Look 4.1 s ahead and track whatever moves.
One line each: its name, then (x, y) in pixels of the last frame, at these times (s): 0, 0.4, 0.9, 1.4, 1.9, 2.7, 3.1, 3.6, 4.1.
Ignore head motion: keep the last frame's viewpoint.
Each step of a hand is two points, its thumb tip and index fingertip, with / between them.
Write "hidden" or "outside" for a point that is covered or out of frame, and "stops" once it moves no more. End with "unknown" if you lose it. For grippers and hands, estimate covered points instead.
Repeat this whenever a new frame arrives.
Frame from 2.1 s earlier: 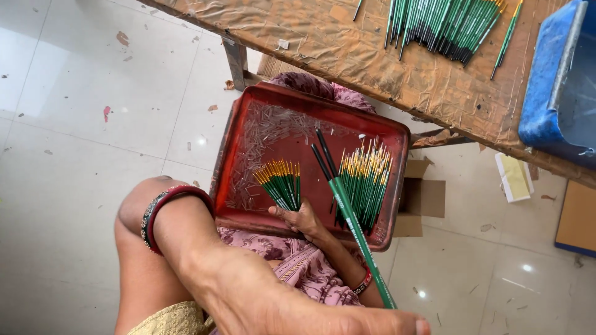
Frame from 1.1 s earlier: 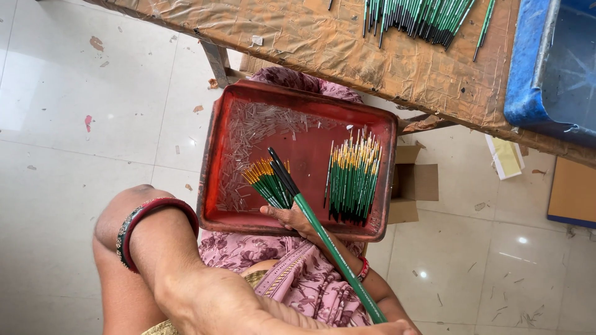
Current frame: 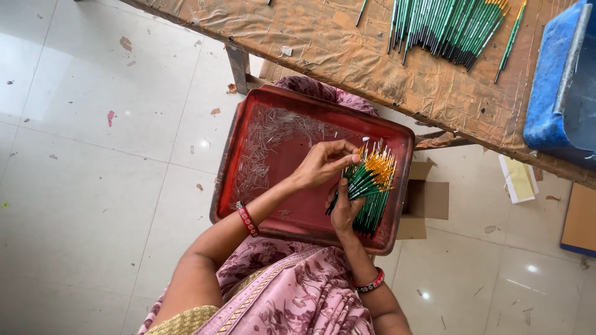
bundle of green paintbrushes: (365, 180) (407, 202) (380, 204) (375, 206) (389, 207) (383, 202) (392, 201) (394, 215) (375, 204)
left hand: (356, 159)/(357, 157) (347, 153)/(367, 162) (350, 169)/(357, 171) (305, 124)/(307, 129) (313, 132)/(312, 135) (301, 132)/(303, 134) (326, 160)/(329, 149) (362, 155)/(371, 155) (355, 161)/(359, 159)
right hand: (343, 180)/(337, 187) (382, 183)/(377, 185) (355, 190)/(354, 190) (350, 194)/(349, 193) (366, 196)/(362, 195) (361, 198)/(359, 189) (370, 198)/(368, 192) (354, 208)/(361, 208) (350, 201)/(353, 201)

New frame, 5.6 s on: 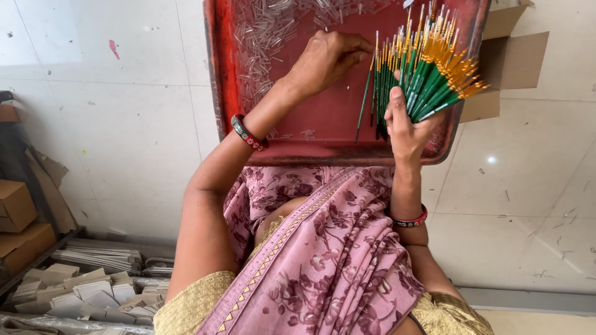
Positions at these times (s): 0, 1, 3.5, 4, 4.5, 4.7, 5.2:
bundle of green paintbrushes: (434, 88) (389, 88) (398, 88) (368, 84) (268, 104) (264, 105) (254, 95)
left hand: (361, 51)/(369, 35) (369, 34)/(369, 24) unknown
right hand: (397, 89)/(402, 81) (374, 91)/(378, 91) (363, 93)/(359, 98) (351, 93)/(343, 97) (300, 117)/(292, 94) (296, 115)/(288, 94) (281, 102)/(276, 86)

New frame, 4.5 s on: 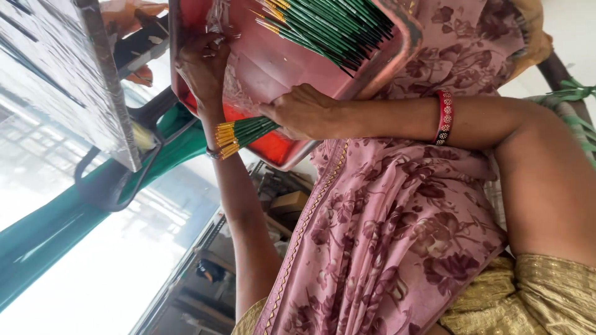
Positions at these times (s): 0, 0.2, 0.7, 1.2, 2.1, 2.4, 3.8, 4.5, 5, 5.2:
bundle of green paintbrushes: (250, 130) (245, 135) (235, 132) (230, 135) (238, 137) (235, 142) (254, 43) (286, 12) outside outside
left hand: (221, 44)/(219, 33) (220, 39)/(216, 28) (210, 38)/(206, 28) (203, 48)/(199, 41) (206, 61)/(203, 47) (205, 65)/(201, 52) (208, 62)/(207, 49) (265, 88)/(263, 98) (304, 85)/(309, 84) (294, 98)/(297, 101)
right hand: (287, 120)/(267, 107) (281, 121)/(263, 109) (266, 118)/(254, 109) (268, 122)/(255, 113) (276, 126)/(260, 115) (268, 130)/(252, 119) (248, 76)/(259, 75) (279, 49)/(287, 51) (278, 18)/(276, 17) (271, 24)/(271, 20)

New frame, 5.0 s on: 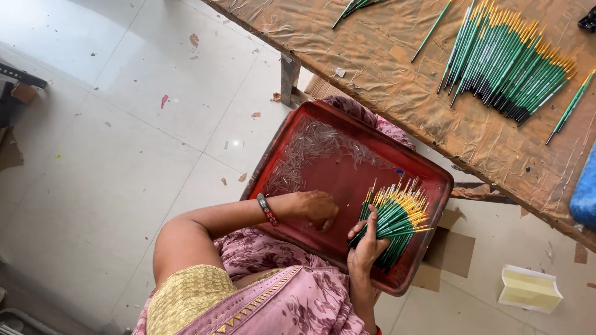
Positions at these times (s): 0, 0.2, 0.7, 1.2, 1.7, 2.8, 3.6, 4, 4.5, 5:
bundle of green paintbrushes: (391, 221) (392, 218) (404, 226) (413, 216) (421, 226) (418, 249) (421, 248) (411, 243) (422, 243) (418, 247)
left hand: (325, 220)/(325, 223) (307, 213)/(305, 215) (348, 225)/(351, 222) (338, 239)/(345, 239) (380, 202)/(387, 199) (401, 190)/(410, 191) (398, 191)/(408, 192) (396, 197)/(401, 195) (394, 199)/(399, 196) (399, 196)/(404, 197)
right hand: (375, 214)/(369, 207) (372, 212)/(366, 204) (385, 217)/(381, 209) (396, 209)/(388, 205) (402, 219)/(394, 219) (384, 233)/(390, 235) (387, 238)/(391, 238) (389, 233)/(391, 232) (396, 233)/(399, 229) (386, 237)/(393, 236)

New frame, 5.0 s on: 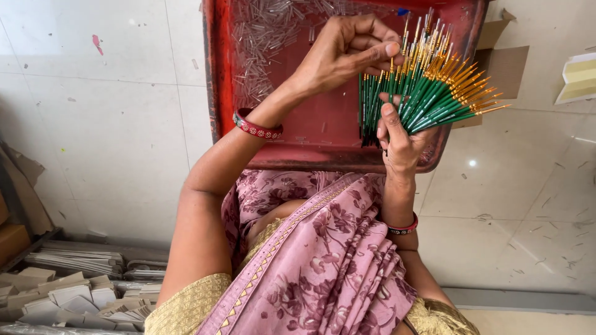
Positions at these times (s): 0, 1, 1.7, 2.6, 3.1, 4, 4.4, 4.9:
bundle of green paintbrushes: (434, 100) (402, 88) (429, 83) (404, 96) (432, 98) (433, 92) (436, 96) (403, 92)
right hand: (388, 106)/(397, 100) (379, 97)/(384, 84) (396, 89)/(389, 79) (383, 97)/(386, 95) (390, 102)/(392, 99) (398, 93)/(393, 83) (386, 102)/(392, 99) (384, 95)/(389, 89)

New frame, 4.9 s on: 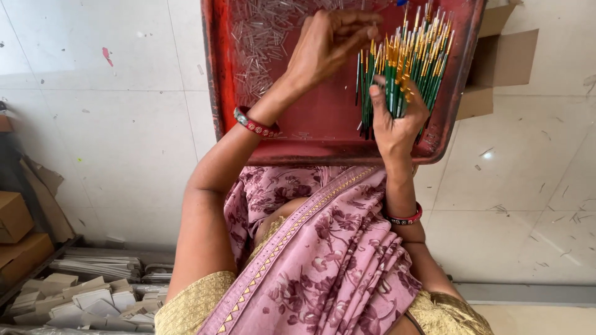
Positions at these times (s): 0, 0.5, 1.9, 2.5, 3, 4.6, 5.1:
bundle of green paintbrushes: (399, 86) (429, 85) (415, 71) (427, 69) (433, 88) (419, 84) (407, 68)
left hand: (372, 33)/(377, 19) (376, 40)/(381, 27) (268, 7)/(276, 3) (295, 17)/(297, 6) (372, 23)/(387, 18) (384, 37)/(388, 33) (313, 25)/(314, 21)
right hand: (379, 90)/(384, 84) (392, 91)/(392, 84) (389, 78)/(383, 77) (396, 76)/(384, 65) (383, 95)/(384, 93) (383, 91)/(386, 90) (387, 77)/(395, 64)

